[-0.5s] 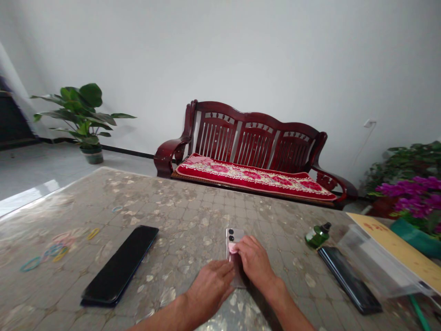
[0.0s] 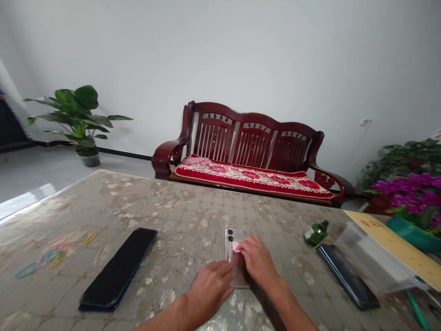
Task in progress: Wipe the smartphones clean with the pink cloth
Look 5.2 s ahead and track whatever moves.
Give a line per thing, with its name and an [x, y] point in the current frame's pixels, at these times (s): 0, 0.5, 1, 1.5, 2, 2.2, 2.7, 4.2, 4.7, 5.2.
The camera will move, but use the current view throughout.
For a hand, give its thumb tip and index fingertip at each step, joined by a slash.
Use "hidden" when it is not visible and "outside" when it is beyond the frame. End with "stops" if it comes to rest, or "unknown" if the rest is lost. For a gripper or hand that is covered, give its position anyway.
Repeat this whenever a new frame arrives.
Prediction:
small pink cloth: [236, 246] [239, 240] [238, 241] [234, 240] [227, 242] [226, 246] [223, 245] [232, 243] [235, 245] [235, 238]
right hand: [243, 247]/[236, 253] [245, 242]/[239, 246] [244, 244]/[238, 249] [239, 242]/[235, 246] [232, 242]/[227, 247] [231, 246]/[226, 252] [228, 246]/[224, 252] [239, 243]/[233, 248] [242, 247]/[235, 253] [242, 240]/[236, 244]

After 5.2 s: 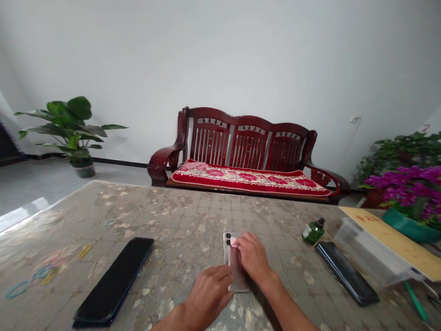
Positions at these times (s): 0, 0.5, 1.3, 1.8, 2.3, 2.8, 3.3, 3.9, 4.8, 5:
small pink cloth: [234, 242] [234, 240] [232, 245] [229, 246] [223, 250] [220, 249] [219, 246] [221, 252] [226, 250] [228, 250]
right hand: [240, 243]/[235, 247] [241, 243]/[235, 247] [239, 247]/[233, 253] [235, 247]/[230, 252] [232, 251]/[225, 257] [227, 249]/[221, 255] [226, 246]/[220, 252] [229, 251]/[221, 259] [234, 250]/[227, 256] [235, 249]/[227, 255]

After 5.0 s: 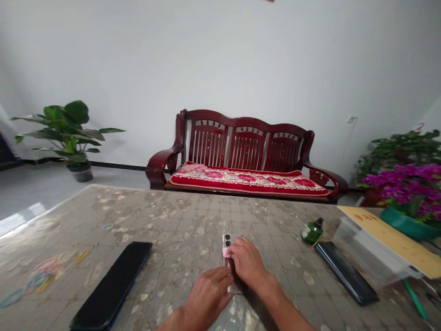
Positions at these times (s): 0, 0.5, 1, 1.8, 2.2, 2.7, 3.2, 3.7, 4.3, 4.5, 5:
right hand: [234, 251]/[226, 257] [235, 253]/[228, 260] [238, 250]/[231, 256] [239, 249]/[232, 255] [239, 251]/[232, 257] [239, 251]/[232, 256] [239, 253]/[231, 258] [238, 253]/[230, 258] [236, 255]/[228, 260] [234, 262]/[227, 267] [233, 261]/[226, 267]

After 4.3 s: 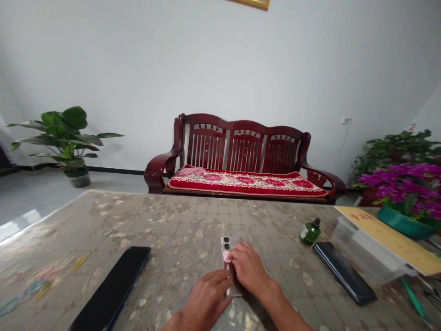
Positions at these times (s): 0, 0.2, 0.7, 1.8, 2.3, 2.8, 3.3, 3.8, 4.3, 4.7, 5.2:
small pink cloth: [227, 257] [225, 263] [224, 263] [220, 256] [219, 258] [224, 256] [230, 255] [228, 260] [229, 260] [230, 259] [237, 250]
left hand: [226, 297]/[234, 291] [226, 297]/[235, 288] [226, 298]/[234, 289] [227, 296]/[233, 290] [226, 297]/[233, 291] [226, 297]/[235, 288] [226, 295]/[236, 289] [217, 281]/[231, 269] [225, 263]/[239, 252] [219, 273]/[232, 251] [218, 277]/[218, 259]
right hand: [235, 258]/[227, 263] [233, 264]/[226, 270] [232, 263]/[225, 270] [227, 256]/[219, 262] [228, 256]/[220, 264] [233, 256]/[225, 263] [237, 257]/[231, 263] [233, 262]/[230, 267] [235, 264]/[229, 265] [237, 262]/[232, 265] [243, 254]/[236, 256]

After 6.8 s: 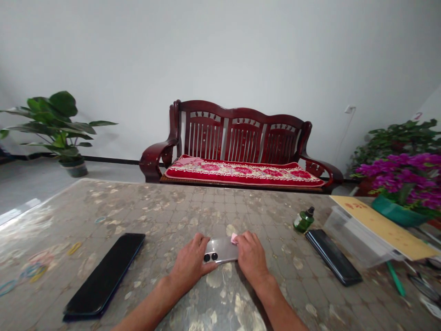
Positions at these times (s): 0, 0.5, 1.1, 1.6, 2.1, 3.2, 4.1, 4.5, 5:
small pink cloth: [234, 238] [232, 240] [225, 246] [226, 246] [229, 246] [232, 243] [237, 240] [237, 240] [235, 229]
right hand: [239, 241]/[233, 243] [237, 243]/[230, 246] [231, 252]/[224, 254] [232, 253]/[224, 253] [235, 252]/[227, 252] [238, 251]/[229, 250] [244, 245]/[236, 244] [244, 244]/[236, 244] [237, 232]/[233, 232]

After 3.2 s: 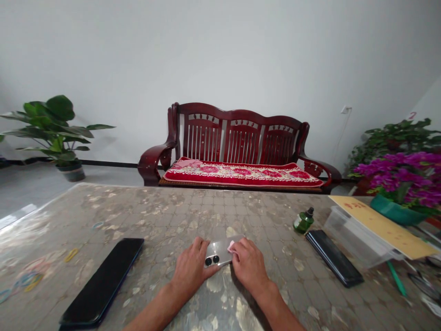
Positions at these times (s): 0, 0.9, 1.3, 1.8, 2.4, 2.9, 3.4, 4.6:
small pink cloth: [232, 246] [237, 243] [237, 242] [234, 231] [240, 234] [235, 235] [236, 237] [237, 241]
right hand: [238, 254]/[229, 253] [244, 248]/[236, 247] [244, 247]/[236, 247] [237, 235]/[232, 234] [244, 238]/[239, 239] [240, 239]/[234, 241] [241, 240]/[235, 242] [244, 244]/[236, 246]

